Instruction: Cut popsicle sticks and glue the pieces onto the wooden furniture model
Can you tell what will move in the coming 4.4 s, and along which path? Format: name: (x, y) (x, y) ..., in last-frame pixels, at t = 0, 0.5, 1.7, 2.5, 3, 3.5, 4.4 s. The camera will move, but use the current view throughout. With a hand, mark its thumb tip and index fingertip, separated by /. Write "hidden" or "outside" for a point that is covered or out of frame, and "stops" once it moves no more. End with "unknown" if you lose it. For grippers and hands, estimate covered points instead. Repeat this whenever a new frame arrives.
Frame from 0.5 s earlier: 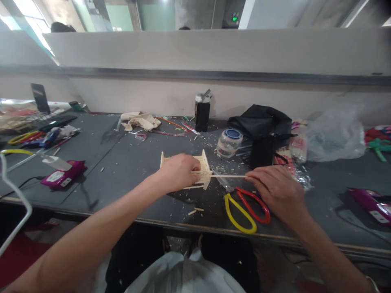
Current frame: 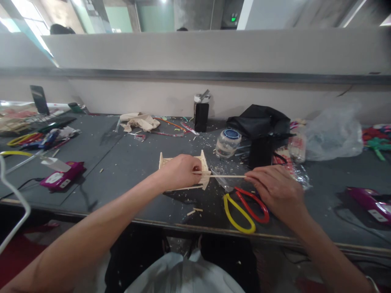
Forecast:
long thin wooden stick: (221, 176) (223, 177) (239, 221) (230, 215) (219, 192) (231, 191) (237, 213)
scissors with red and yellow handles: (238, 200) (238, 200) (238, 200) (238, 200) (236, 201) (253, 264) (234, 255)
left hand: (197, 175)/(198, 179) (196, 179)/(196, 181) (201, 209)/(202, 210) (197, 226)/(199, 235) (198, 210)/(198, 220) (214, 207)/(215, 214) (213, 219)/(211, 236)
right hand: (248, 178)/(246, 176) (242, 182)/(240, 175) (211, 212)/(209, 214) (207, 221)/(205, 222) (239, 210)/(237, 188) (238, 274)/(230, 259) (218, 254)/(214, 240)

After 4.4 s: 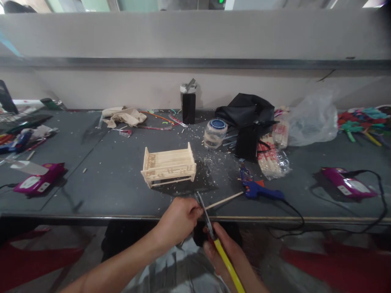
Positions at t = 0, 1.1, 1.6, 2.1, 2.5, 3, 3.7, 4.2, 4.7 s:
long thin wooden stick: (222, 201) (223, 202) (222, 198) (188, 137) stops
scissors with red and yellow handles: (216, 240) (216, 236) (215, 233) (221, 208) (224, 192) (231, 197) stops
short wooden stick piece: hidden hidden hidden (186, 199) (187, 193) (183, 191) (183, 167) stops
left hand: (200, 209)/(198, 224) (198, 215)/(200, 225) (198, 212)/(198, 218) (190, 194)/(191, 199) (186, 198)/(190, 196) (178, 194)/(178, 195) (173, 171)/(184, 150) (172, 169)/(180, 153) (172, 168)/(181, 153)
right hand: (204, 240)/(201, 228) (201, 223)/(202, 231) (201, 233)/(202, 231) unknown

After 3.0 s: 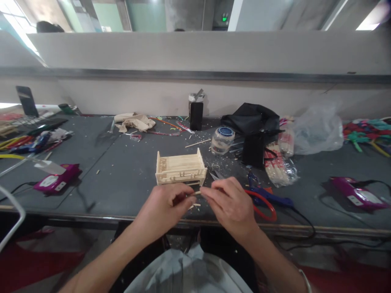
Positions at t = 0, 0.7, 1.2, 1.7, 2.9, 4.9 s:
long thin wooden stick: (197, 143) (197, 143) (197, 143) (197, 143) (197, 143) (187, 133)
short wooden stick piece: (197, 193) (195, 171) (192, 172) (193, 172) (192, 172) hidden
left hand: (192, 195)/(192, 197) (185, 174)/(196, 154) (184, 172)/(192, 157) stops
right hand: (208, 191)/(201, 191) (201, 176)/(197, 179) (204, 182)/(200, 182) (208, 188)/(203, 187) (203, 190)/(200, 192) (189, 136)/(189, 133)

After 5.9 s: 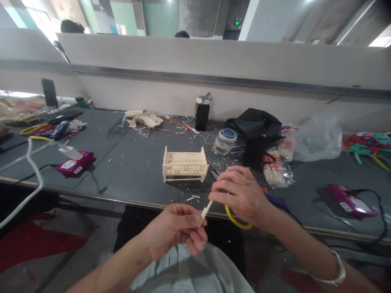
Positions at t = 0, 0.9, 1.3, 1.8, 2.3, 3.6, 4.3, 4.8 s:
long thin wooden stick: (208, 207) (220, 183) (229, 196) (227, 200) (227, 200) (225, 199) (225, 199) (222, 194)
scissors with red and yellow handles: (235, 210) (235, 228) (235, 239) (233, 235) (230, 235) (231, 238) (231, 237) (228, 228)
short wooden stick piece: (203, 213) (206, 196) (213, 206) (213, 207) (213, 208) (211, 208) (210, 209) hidden
left hand: (205, 217)/(206, 225) (208, 199)/(205, 207) (214, 209)/(210, 216) (214, 211)/(209, 218) (216, 210)/(212, 218) (211, 212)/(213, 217) (211, 210)/(210, 218) (209, 210)/(207, 217)

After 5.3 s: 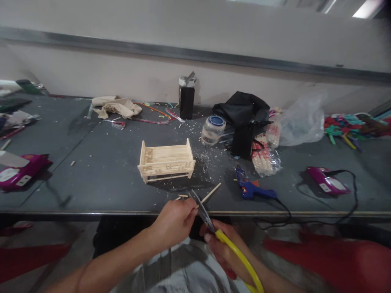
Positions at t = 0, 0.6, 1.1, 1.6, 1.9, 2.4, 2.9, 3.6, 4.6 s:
long thin wooden stick: (209, 195) (208, 193) (210, 194) (164, 114) stops
scissors with red and yellow handles: (217, 231) (214, 230) (214, 229) (214, 225) (228, 224) (227, 188) (234, 188) (229, 188) (223, 239)
short wooden stick piece: hidden hidden hidden hidden (178, 192) (187, 191) (196, 190) (185, 196) (189, 209)
left hand: (195, 209)/(194, 219) (193, 207)/(192, 215) (195, 208)/(195, 216) (198, 209)/(195, 218) (180, 195)/(178, 199) (188, 195)/(181, 197) (173, 192)/(178, 190) (187, 199)/(192, 199) (199, 215)/(199, 211)

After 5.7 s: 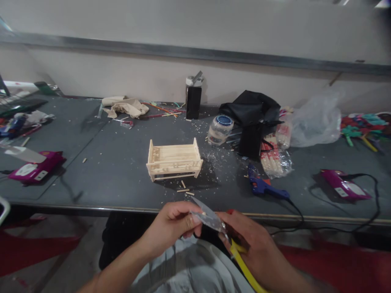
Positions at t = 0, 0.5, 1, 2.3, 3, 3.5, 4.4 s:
scissors with red and yellow handles: (230, 241) (240, 236) (218, 245) (218, 240) (218, 245) (235, 193) (236, 202)
short wooden stick piece: (194, 213) (185, 202) (191, 205) (193, 205) (196, 210) (190, 204) (181, 197)
left hand: (201, 216)/(204, 218) (188, 204)/(191, 209) (189, 205)/(191, 206) (192, 203)/(193, 209) (193, 207)/(196, 214) (189, 202)/(190, 206) (174, 205)/(178, 197)
right hand: (224, 238)/(213, 220) (224, 233)/(217, 220) (212, 239)/(207, 222) (217, 234)/(211, 215) (219, 237)/(208, 218) (237, 199)/(235, 187) (191, 200)/(188, 201)

